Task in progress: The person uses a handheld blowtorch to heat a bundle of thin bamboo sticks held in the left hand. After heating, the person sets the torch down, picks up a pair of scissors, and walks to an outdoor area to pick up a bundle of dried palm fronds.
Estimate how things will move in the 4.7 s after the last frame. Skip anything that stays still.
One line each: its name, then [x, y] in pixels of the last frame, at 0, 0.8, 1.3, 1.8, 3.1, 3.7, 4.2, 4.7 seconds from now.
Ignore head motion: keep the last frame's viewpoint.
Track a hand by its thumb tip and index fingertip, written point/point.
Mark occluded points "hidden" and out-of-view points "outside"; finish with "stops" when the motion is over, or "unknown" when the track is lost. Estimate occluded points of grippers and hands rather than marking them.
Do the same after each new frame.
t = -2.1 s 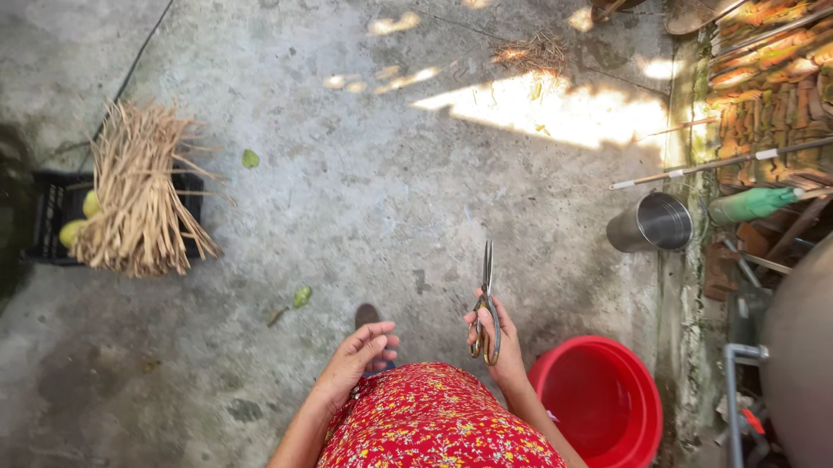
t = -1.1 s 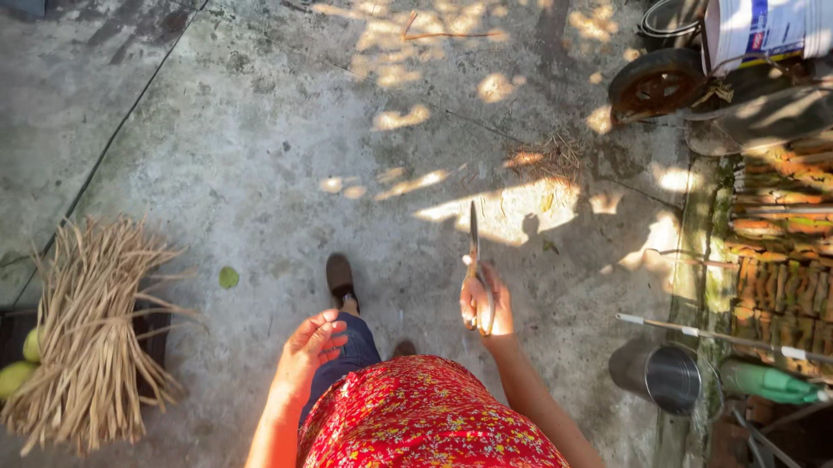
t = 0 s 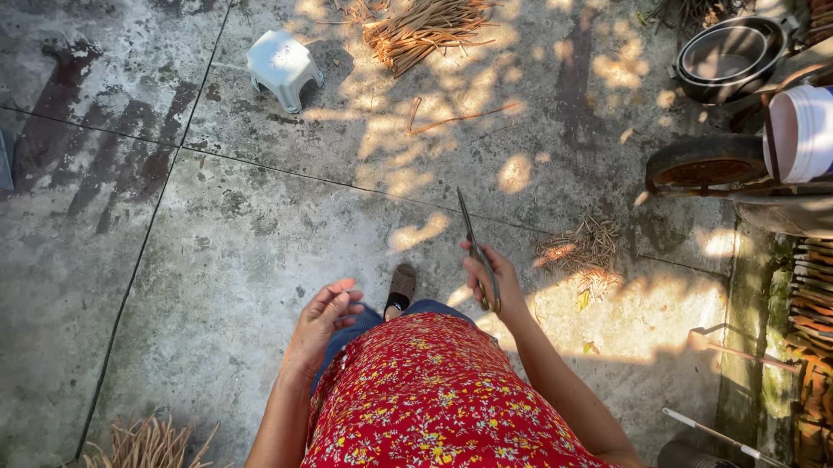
metal scissors: [478, 255] [463, 57] outside outside outside outside [434, 48] [440, 84]
left hand: [343, 299]/[351, 287] [334, 55]/[345, 57] [377, 4]/[384, 11] outside outside outside outside [407, 16]/[395, 17]
right hand: [466, 263]/[462, 249] [457, 60]/[454, 57] outside outside outside outside [431, 40]/[431, 49] [436, 74]/[438, 88]

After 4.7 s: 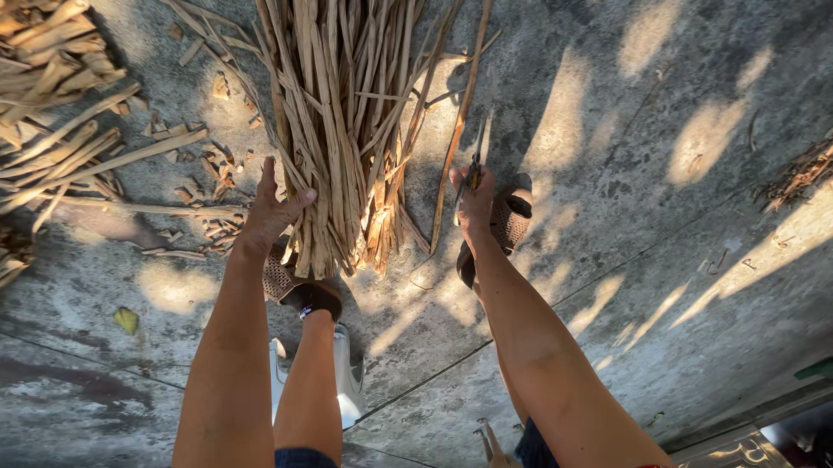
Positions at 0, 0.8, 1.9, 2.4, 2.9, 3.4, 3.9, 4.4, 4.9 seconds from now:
metal scissors: [475, 172] [407, 164] [421, 262] outside hidden hidden hidden hidden hidden
bundle of dried palm fronds: [341, 130] [358, 122] [324, 189] outside hidden hidden hidden hidden hidden
left hand: [318, 194]/[269, 159] [371, 193]/[331, 162] [392, 302]/[381, 260] outside/[412, 438] unknown
right hand: [455, 170]/[471, 170] [388, 173]/[408, 149] [396, 295]/[409, 223] outside unknown

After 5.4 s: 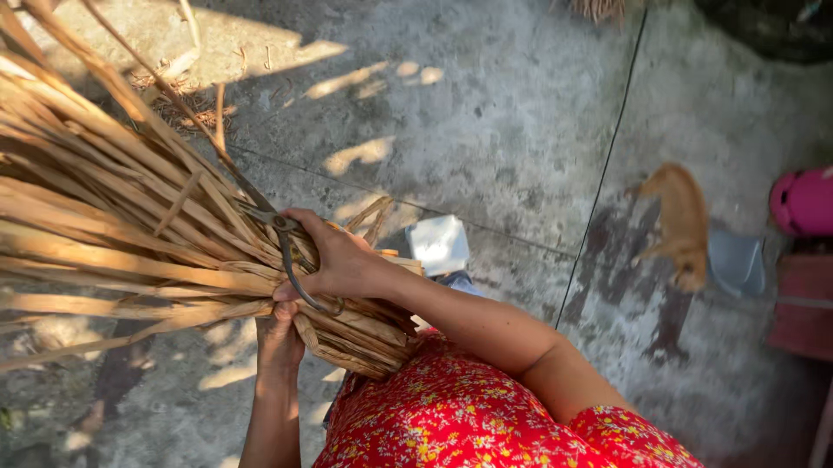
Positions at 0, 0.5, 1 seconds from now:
metal scissors: [282, 230] [304, 140] [280, 91]
bundle of dried palm fronds: [182, 227] [170, 136] [167, 76]
left hand: [288, 304]/[287, 273] [316, 228]/[311, 217] [285, 181]/[294, 167]
right hand: [281, 294]/[286, 211] [303, 192]/[306, 122] [266, 143]/[292, 87]

